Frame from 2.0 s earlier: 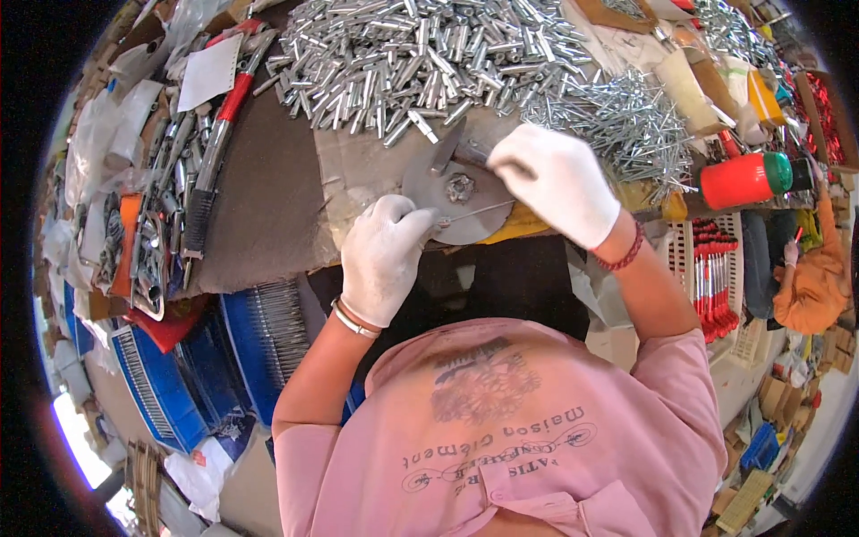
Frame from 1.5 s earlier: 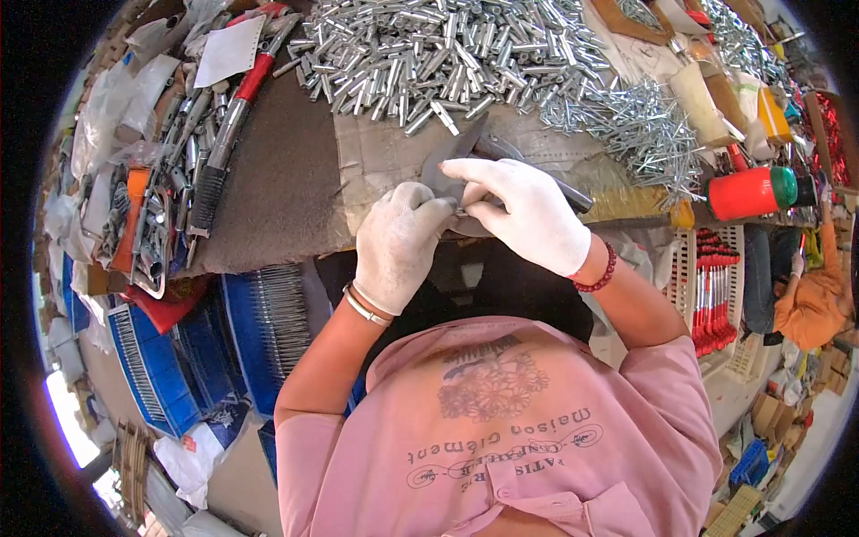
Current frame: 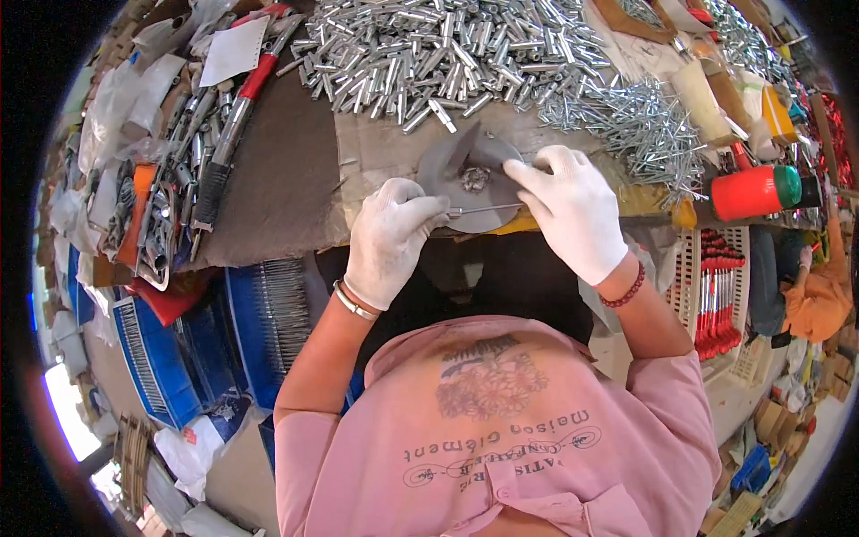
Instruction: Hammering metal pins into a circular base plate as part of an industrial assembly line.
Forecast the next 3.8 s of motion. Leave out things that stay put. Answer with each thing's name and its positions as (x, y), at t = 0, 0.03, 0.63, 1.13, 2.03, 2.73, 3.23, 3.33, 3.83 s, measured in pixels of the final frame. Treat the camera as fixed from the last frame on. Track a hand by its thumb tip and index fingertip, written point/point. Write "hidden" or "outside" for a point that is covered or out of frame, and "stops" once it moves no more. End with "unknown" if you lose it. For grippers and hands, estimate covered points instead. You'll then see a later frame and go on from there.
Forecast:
silver metal socket sleeve: (450, 212) (448, 213) (448, 212) (308, 250) hidden hidden hidden hidden hidden
thin metal rod: (491, 208) (487, 209) (468, 252) (352, 280) hidden hidden hidden hidden hidden
silver metal socket sleeve: hidden hidden hidden hidden hidden (425, 120) (406, 176) (424, 189) (435, 203)
thin metal rod: hidden hidden hidden hidden hidden hidden hidden (616, 172) (474, 201)
left hand: (439, 224)/(442, 209) (439, 225)/(441, 210) (433, 240)/(415, 197) (320, 269)/(298, 250) (247, 310)/(242, 312) (409, 111)/(417, 107) (405, 177)/(406, 167) (425, 195)/(425, 185) (429, 210)/(430, 196)
right hand: (525, 203)/(514, 173) (523, 205)/(514, 179) (477, 276)/(468, 271) (515, 211)/(495, 174) (503, 219)/(481, 194) (561, 231)/(560, 214) (642, 183)/(640, 183) (628, 179)/(629, 179) (504, 205)/(499, 202)

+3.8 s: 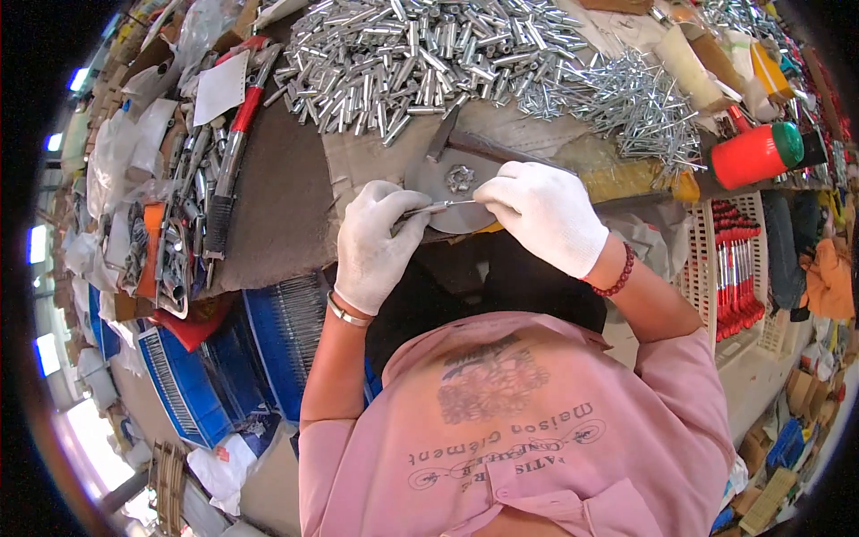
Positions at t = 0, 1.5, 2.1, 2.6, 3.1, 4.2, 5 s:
hammer with dark wooden handle: (486, 149) (486, 149) (486, 149) (486, 149) (486, 149) (495, 173) (494, 162)
silver metal socket sleeve: (427, 209) (435, 217) (441, 212) (438, 213) (440, 212) (442, 212) (441, 222)
thin metal rod: (464, 203) (476, 205) (478, 201) hidden hidden (483, 202) (471, 234)
left hand: (422, 217)/(421, 203) (430, 224)/(429, 214) (431, 220)/(433, 209) (431, 224)/(431, 213) (431, 223)/(432, 212) (438, 225)/(433, 212) (432, 228)/(429, 210)
right hand: (495, 203)/(489, 201) (533, 146)/(531, 142) (498, 159)/(495, 155) (458, 205)/(454, 201) (455, 205)/(453, 201) (528, 199)/(503, 165) (492, 245)/(499, 234)

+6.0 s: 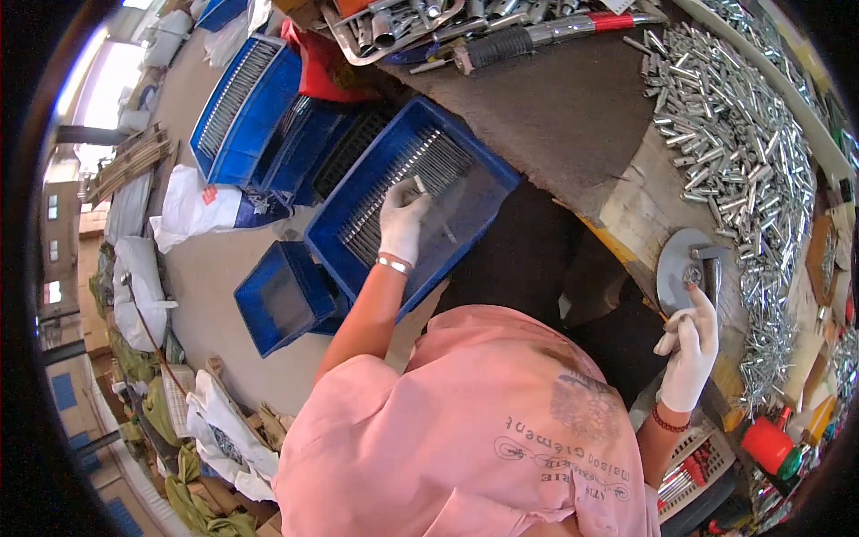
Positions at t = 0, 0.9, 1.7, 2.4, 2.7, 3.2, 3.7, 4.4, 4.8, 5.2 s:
silver metal socket sleeve: hidden hidden (662, 174) (650, 252) (654, 264) (648, 267) (651, 277) stops
left hand: (431, 198)/(416, 182) (405, 113)/(398, 106) (658, 173)/(667, 155) (640, 248)/(654, 246) (647, 266)/(656, 259) (640, 271)/(651, 263) (638, 273)/(650, 272) stops
right hand: (687, 317)/(690, 286) (669, 313)/(666, 286) (723, 401)/(731, 394) (696, 326)/(697, 316) (673, 305)/(672, 302) (670, 300)/(670, 297) (661, 296)/(662, 291) (733, 295)/(738, 284) (705, 302)/(708, 294) (669, 293)/(682, 257)

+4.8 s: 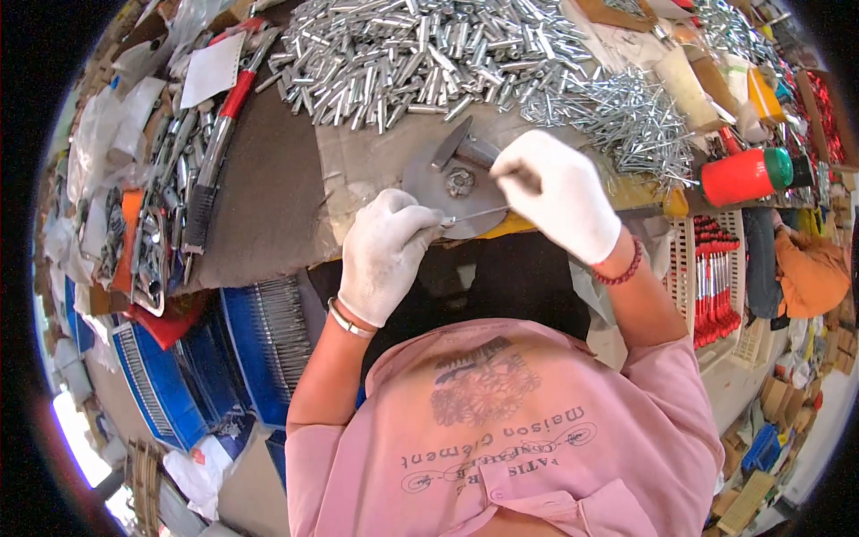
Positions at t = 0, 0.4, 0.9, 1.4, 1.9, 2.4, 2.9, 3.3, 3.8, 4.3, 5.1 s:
hammer with dark wooden handle: (483, 154) (483, 154) (483, 154) (501, 200) (482, 170) (492, 163) stops
silver metal socket sleeve: (444, 222) (444, 220) (442, 217) (441, 215) (434, 220) (437, 219) (389, 227) (289, 336) hidden hidden hidden
thin metal rod: (481, 213) (481, 214) (481, 214) (481, 215) (478, 214) (462, 255) (427, 282) hidden hidden hidden hidden
left hand: (433, 234)/(433, 224) (435, 231)/(435, 223) (434, 229)/(435, 218) (432, 225)/(432, 215) (422, 229)/(425, 216) (420, 241)/(413, 202) (395, 253)/(365, 218) (296, 331)/(286, 332) (284, 345)/(275, 351) (296, 182)/(277, 163) (355, 103)/(352, 75)
right hand: (512, 179)/(503, 172) (467, 214)/(432, 185) (465, 219)/(420, 181) (539, 230)/(512, 190) (512, 206)/(497, 175) (478, 280)/(472, 271) (458, 287)/(440, 257) (509, 201)/(490, 175) (508, 202)/(488, 180) (488, 226)/(467, 208) (560, 216)/(563, 203)

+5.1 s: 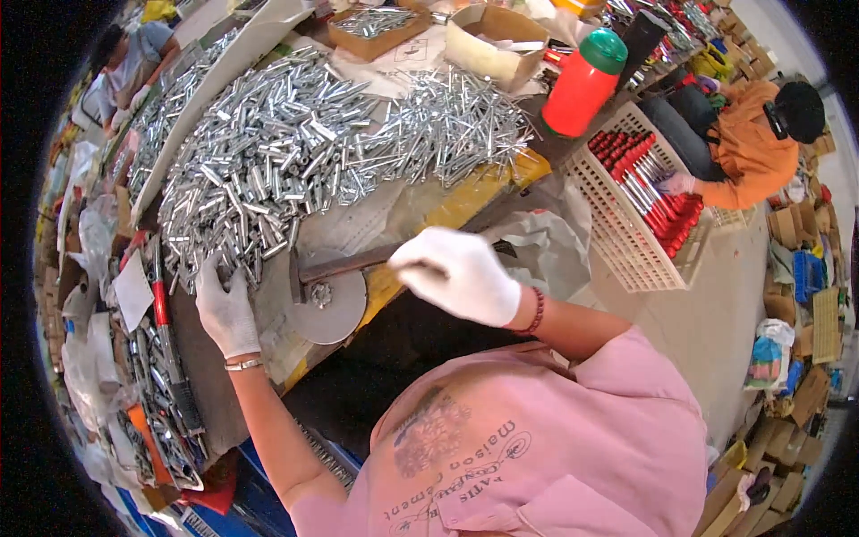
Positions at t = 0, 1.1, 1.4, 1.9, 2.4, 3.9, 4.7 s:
silver metal socket sleeve: hidden (238, 257) (274, 300) (324, 330) (322, 315) (330, 322) hidden
left hand: (233, 272)/(217, 253) (243, 257)/(232, 244) (265, 315)/(265, 309) (324, 336)/(318, 325) (323, 325)/(315, 318) (327, 336)/(322, 326) (322, 335)/(322, 330)
right hand: (409, 271)/(401, 261) (536, 133)/(534, 129) (417, 221)/(390, 197) (359, 297)/(351, 293) (358, 292)/(355, 292) (344, 288)/(339, 284) (338, 313)/(332, 309)

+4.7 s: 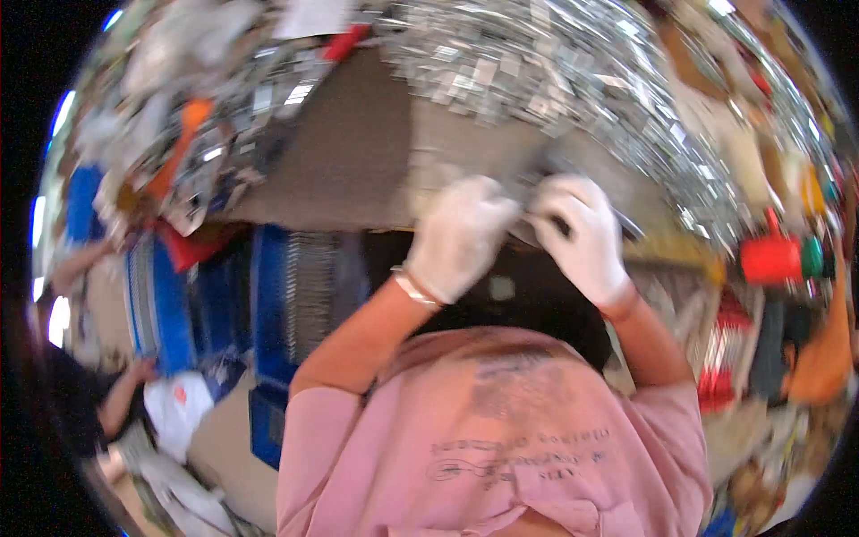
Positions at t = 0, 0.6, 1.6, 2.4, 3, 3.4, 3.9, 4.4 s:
hammer with dark wooden handle: (564, 166) (595, 164) (604, 228) (593, 188) stops
silver metal socket sleeve: hidden hidden (528, 221) (524, 224) (524, 223) (489, 220) (314, 296) hidden
thin metal rod: hidden hidden (558, 227) (553, 238) (531, 267) (503, 269) hidden hidden
left hand: (508, 221)/(513, 218) (542, 211)/(532, 212) (515, 228)/(522, 216) (511, 233)/(517, 216) (494, 239)/(499, 197) (491, 248)/(466, 203) (323, 297)/(310, 296) (291, 286)/(281, 291)
right hand: (543, 222)/(547, 215) (601, 201)/(597, 174) (614, 267)/(603, 235) (570, 260)/(579, 249) (532, 298)/(527, 283) (515, 297)/(510, 263) (586, 227)/(573, 195) (575, 239)/(561, 210)

